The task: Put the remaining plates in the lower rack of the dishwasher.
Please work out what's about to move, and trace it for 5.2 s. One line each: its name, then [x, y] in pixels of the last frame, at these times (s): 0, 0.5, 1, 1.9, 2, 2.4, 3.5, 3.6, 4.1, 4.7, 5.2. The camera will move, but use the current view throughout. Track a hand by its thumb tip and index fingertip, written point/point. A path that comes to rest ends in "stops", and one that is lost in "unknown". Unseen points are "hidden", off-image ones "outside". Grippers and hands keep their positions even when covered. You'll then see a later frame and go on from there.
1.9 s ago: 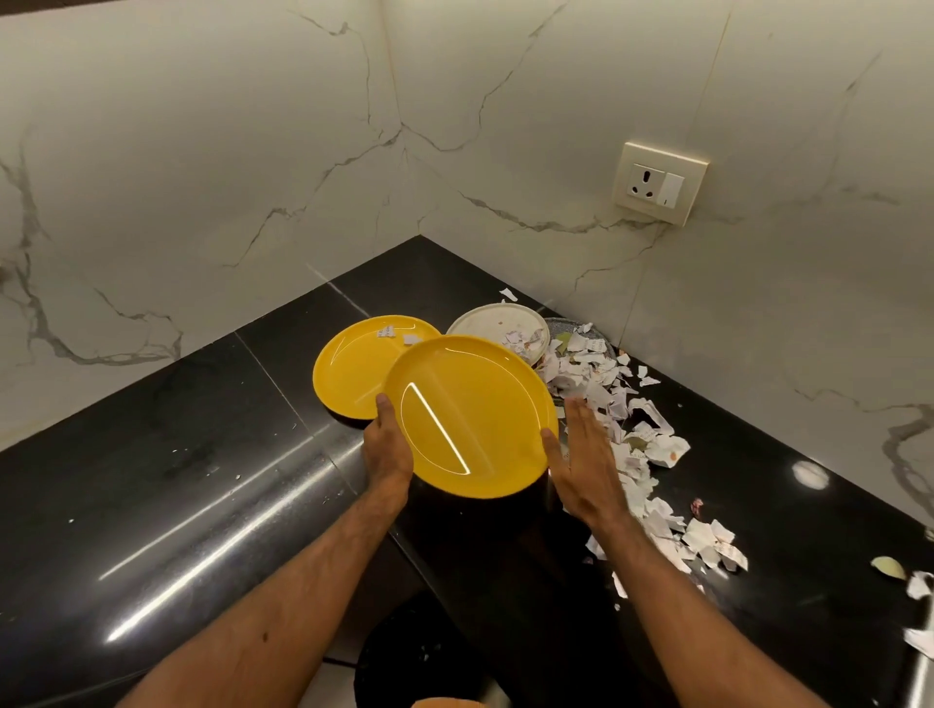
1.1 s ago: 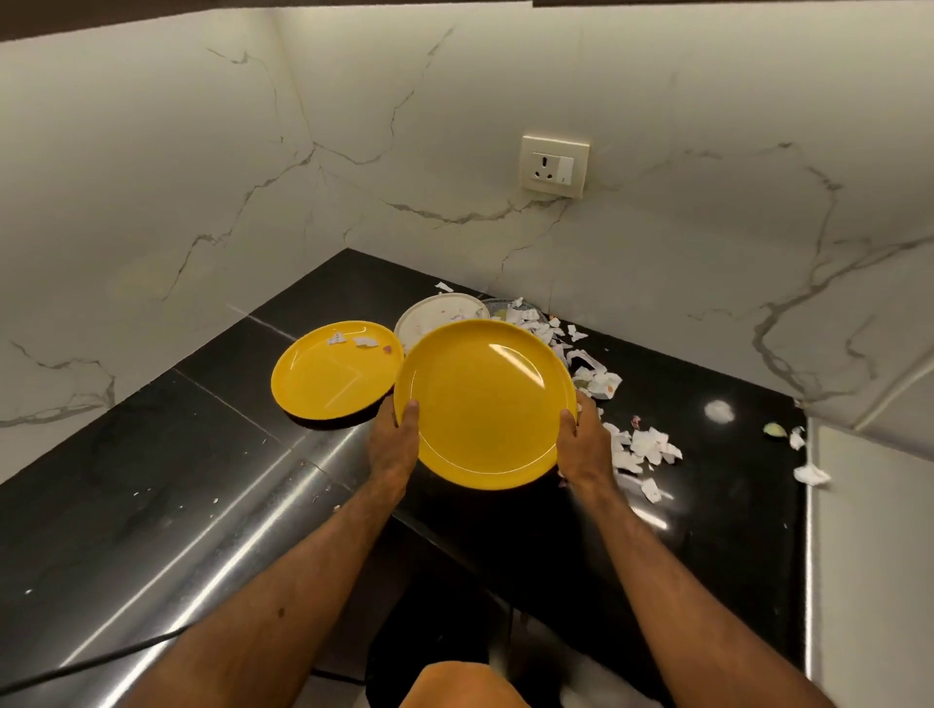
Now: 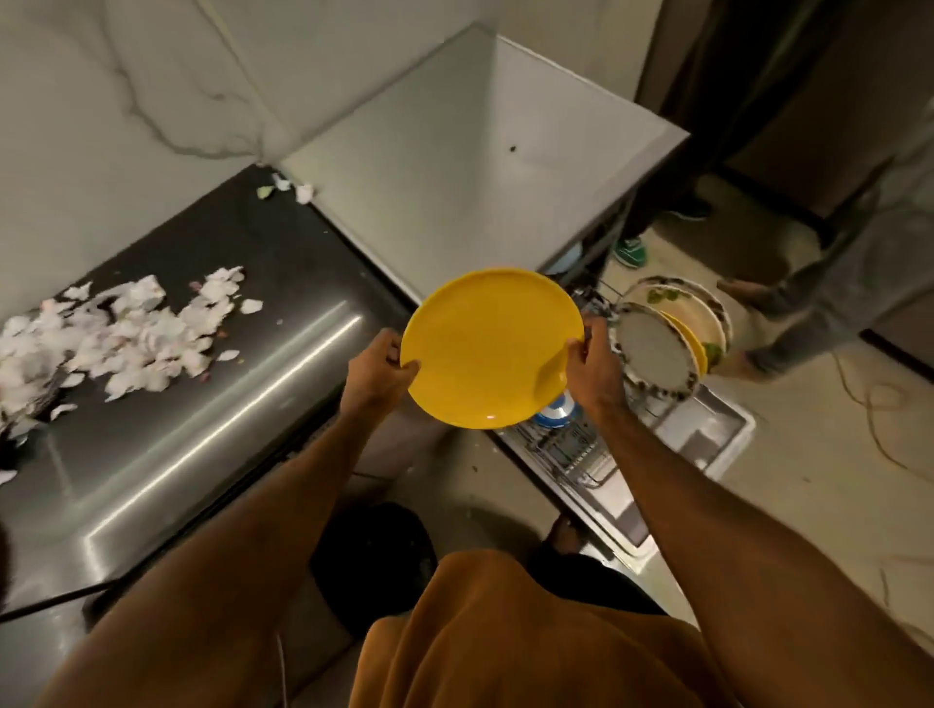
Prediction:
yellow plate: [492, 347] [635, 352] [649, 353] [651, 356] [652, 359] [652, 360] [660, 356] [660, 356] [660, 356] hidden hidden
left hand: [415, 368]/[407, 355] [578, 323]/[579, 326] [599, 323]/[607, 322] [612, 326]/[613, 326] [611, 328]/[612, 329] [616, 340]/[621, 330] [604, 309]/[615, 265] [585, 306]/[587, 259] [381, 340]/[353, 295] [133, 521]/[85, 506] outside
right hand: [573, 341]/[578, 333] [689, 381]/[684, 366] [684, 395]/[686, 376] [686, 388]/[687, 381] [687, 388]/[686, 384] [681, 391]/[690, 378] [611, 301]/[627, 271] [586, 299]/[598, 267] [388, 324]/[377, 284] [220, 444]/[136, 428] [195, 450]/[105, 449]

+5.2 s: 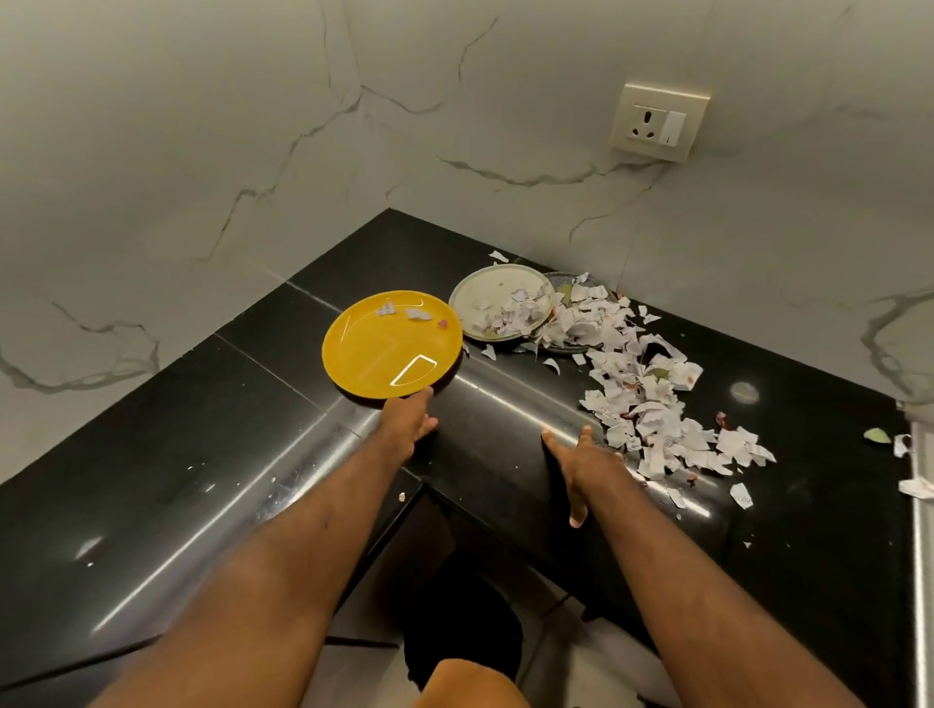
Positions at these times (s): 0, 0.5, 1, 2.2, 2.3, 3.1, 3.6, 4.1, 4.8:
yellow plate: [393, 343] [390, 342] [446, 363] [521, 395] [518, 393] [518, 383] [563, 407] [618, 455] outside
left hand: [433, 391]/[420, 399] [411, 385]/[412, 389] [428, 419]/[432, 407] [472, 428]/[464, 427] [469, 423]/[461, 423] [467, 420]/[471, 421] [497, 418]/[493, 424] [543, 427]/[539, 414] outside
right hand: [579, 523]/[546, 431] [578, 525]/[546, 429] [577, 525]/[546, 429] [541, 378]/[553, 341] [554, 371]/[568, 338] [577, 406]/[578, 373] [648, 390]/[658, 366] [737, 475]/[752, 452] outside

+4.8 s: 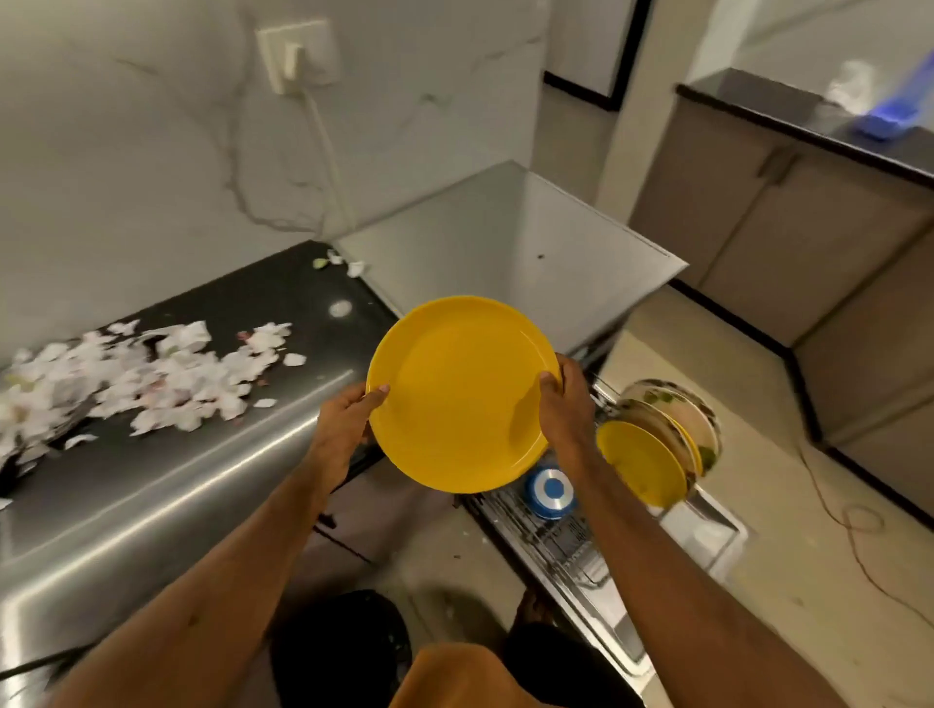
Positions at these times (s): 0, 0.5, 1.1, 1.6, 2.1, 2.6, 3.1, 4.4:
yellow plate: [464, 394] [637, 392] [642, 453] [636, 457] [630, 459] [644, 448] [664, 429] hidden
left hand: [388, 390]/[392, 392] [578, 374]/[562, 367] [597, 427]/[602, 425] [596, 431]/[599, 429] [594, 437]/[593, 432] [612, 443]/[616, 417] [645, 432]/[673, 395] [272, 435]/[253, 390]
right hand: [548, 374]/[549, 361] [724, 412]/[721, 398] [681, 490]/[674, 464] [666, 496]/[664, 473] [658, 486]/[662, 484] [669, 467]/[675, 457] [665, 427]/[690, 395] [332, 402]/[313, 367]

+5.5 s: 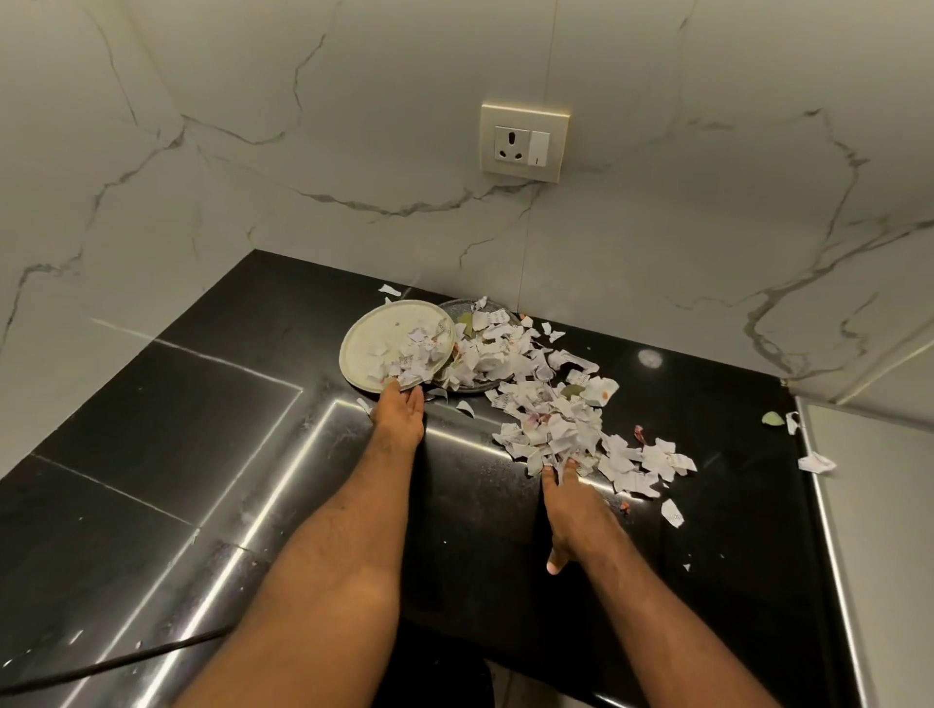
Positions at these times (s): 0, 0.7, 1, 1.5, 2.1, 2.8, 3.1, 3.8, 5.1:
small cream plate: [397, 346] [422, 385] [461, 395] [513, 418] [524, 423] [554, 412] [536, 399] [526, 408] [523, 485]
left hand: [401, 378]/[401, 381] [417, 428]/[409, 420] [435, 444]/[428, 434] [457, 449]/[461, 442] [458, 430]/[471, 436] [477, 407]/[494, 422] [449, 394]/[464, 407] [425, 409]/[444, 422] [426, 417]/[441, 439]
right hand: [555, 567]/[550, 460] [559, 558]/[551, 461] [559, 567]/[552, 457] [548, 492]/[533, 443] [521, 400]/[510, 376] [525, 384]/[511, 376] [524, 449]/[503, 410] [523, 407]/[529, 379] [573, 442]/[580, 418]

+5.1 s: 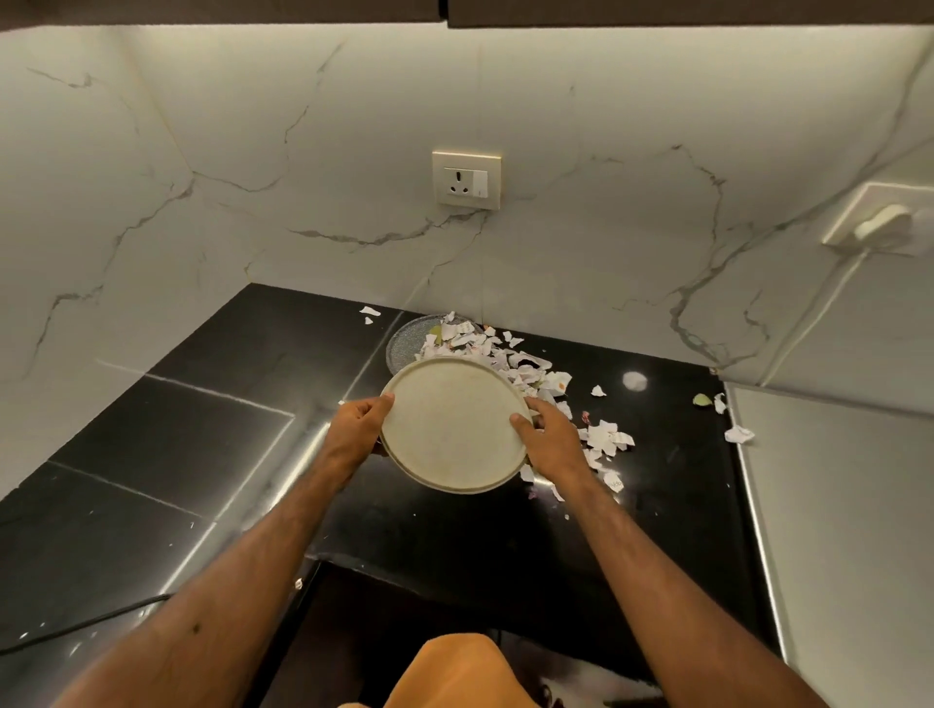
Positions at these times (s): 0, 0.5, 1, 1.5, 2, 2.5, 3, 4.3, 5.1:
small cream plate: [455, 425] [595, 504] outside outside outside outside outside hidden hidden
left hand: [390, 395]/[404, 415] [551, 468]/[548, 469] [852, 706]/[826, 686] outside outside outside outside outside [560, 530]/[583, 488]
right hand: [515, 413]/[524, 397] [681, 532]/[695, 516] outside outside outside outside outside outside [607, 570]/[619, 500]

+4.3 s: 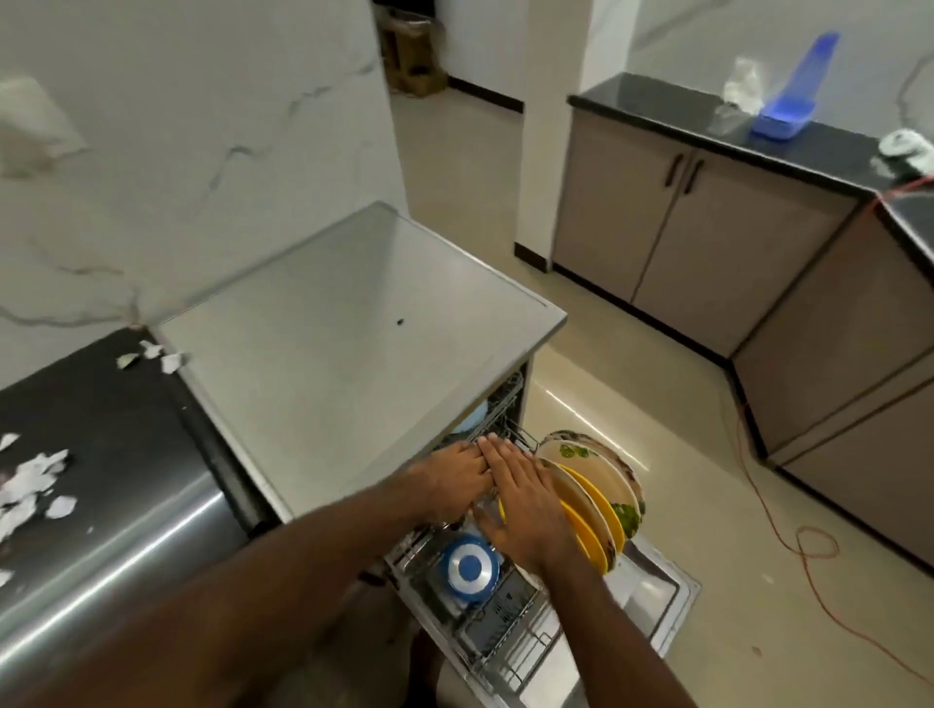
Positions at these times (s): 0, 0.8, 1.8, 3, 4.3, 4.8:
left hand: [478, 508]/[509, 458] outside outside outside outside outside
right hand: [462, 505]/[479, 439] [40, 602]/[24, 531] outside outside outside outside

